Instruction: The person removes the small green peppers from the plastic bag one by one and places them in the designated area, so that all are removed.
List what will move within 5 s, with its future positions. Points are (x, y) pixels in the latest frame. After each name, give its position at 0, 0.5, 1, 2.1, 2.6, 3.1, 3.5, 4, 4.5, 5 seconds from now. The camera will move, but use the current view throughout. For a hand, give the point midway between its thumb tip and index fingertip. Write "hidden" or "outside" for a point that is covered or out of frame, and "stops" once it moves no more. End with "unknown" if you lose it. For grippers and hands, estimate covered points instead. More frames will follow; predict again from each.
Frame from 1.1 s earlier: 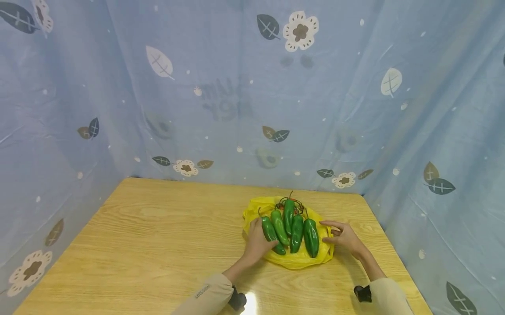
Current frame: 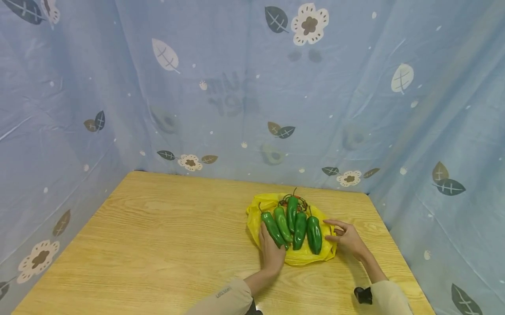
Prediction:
dark green pepper: (273, 229) (271, 226) (272, 224) (269, 224) (265, 221) (253, 210) (237, 203) (221, 202) stops
left hand: (273, 235) (272, 229) (272, 230) (270, 224) (268, 222) (257, 212) (240, 206) (224, 205) (220, 208) (221, 209)

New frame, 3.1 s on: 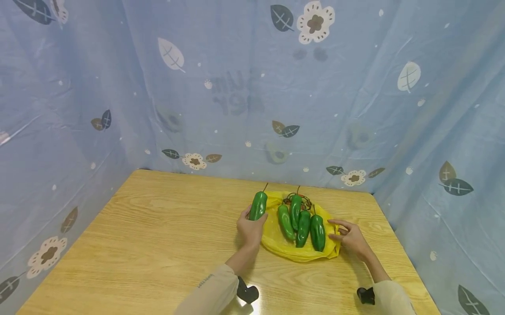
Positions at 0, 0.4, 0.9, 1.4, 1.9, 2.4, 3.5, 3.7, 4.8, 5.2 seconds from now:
dark green pepper: (257, 209) (241, 202) (225, 201) (222, 203) (223, 203) (224, 206) (228, 207) stops
left hand: (261, 211) (244, 204) (228, 203) (225, 206) (225, 208) (227, 209) (231, 211) (230, 211) (227, 205) (235, 208)

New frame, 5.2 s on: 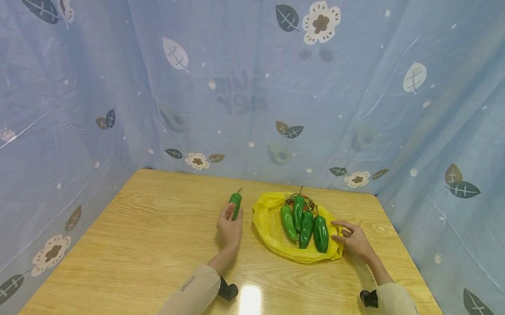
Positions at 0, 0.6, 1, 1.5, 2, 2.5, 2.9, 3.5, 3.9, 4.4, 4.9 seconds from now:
light green pepper: (288, 223) (288, 223) (288, 223) (288, 223) (288, 223) (289, 222) (288, 222) (287, 223) (284, 223) (281, 223) (276, 215)
left hand: (239, 208) (255, 218) (268, 226) (282, 225) (292, 220) (296, 218) (291, 221) (289, 227) (286, 227) (283, 227) (277, 220)

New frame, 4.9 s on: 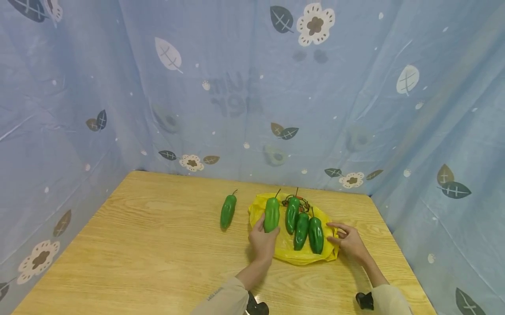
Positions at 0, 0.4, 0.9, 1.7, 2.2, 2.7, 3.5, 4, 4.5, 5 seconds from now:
light green pepper: (271, 216) (265, 208) (254, 202) (241, 200) (231, 198) (213, 198) (209, 203) (211, 206) stops
left hand: (273, 222) (267, 213) (255, 207) (241, 206) (231, 204) (213, 203) (208, 208) (211, 210) stops

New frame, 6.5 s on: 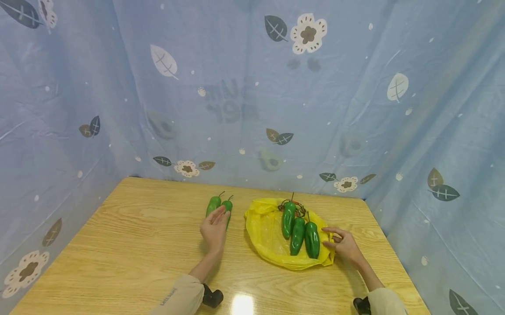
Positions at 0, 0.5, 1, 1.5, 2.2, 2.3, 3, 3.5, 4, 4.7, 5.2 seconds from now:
dark green pepper: (287, 220) (287, 220) (287, 220) (287, 220) (288, 217) (288, 217) (287, 218) (287, 217) (287, 214) (288, 209) (283, 205)
left hand: (227, 211) (249, 214) (275, 219) (291, 220) (289, 220) (288, 220) (291, 223) (292, 225) (291, 222) (291, 216) (285, 213)

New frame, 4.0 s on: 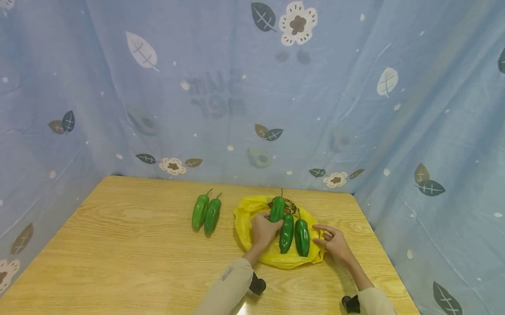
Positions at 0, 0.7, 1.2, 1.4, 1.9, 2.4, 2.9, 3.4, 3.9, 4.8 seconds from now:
dark green pepper: (277, 212) (278, 206) (273, 203) (270, 203) (257, 198) (237, 194) (221, 192) (204, 190) (190, 193) (182, 203)
left hand: (281, 220) (281, 214) (275, 212) (271, 211) (258, 207) (238, 203) (221, 201) (206, 198) (189, 202) (181, 209)

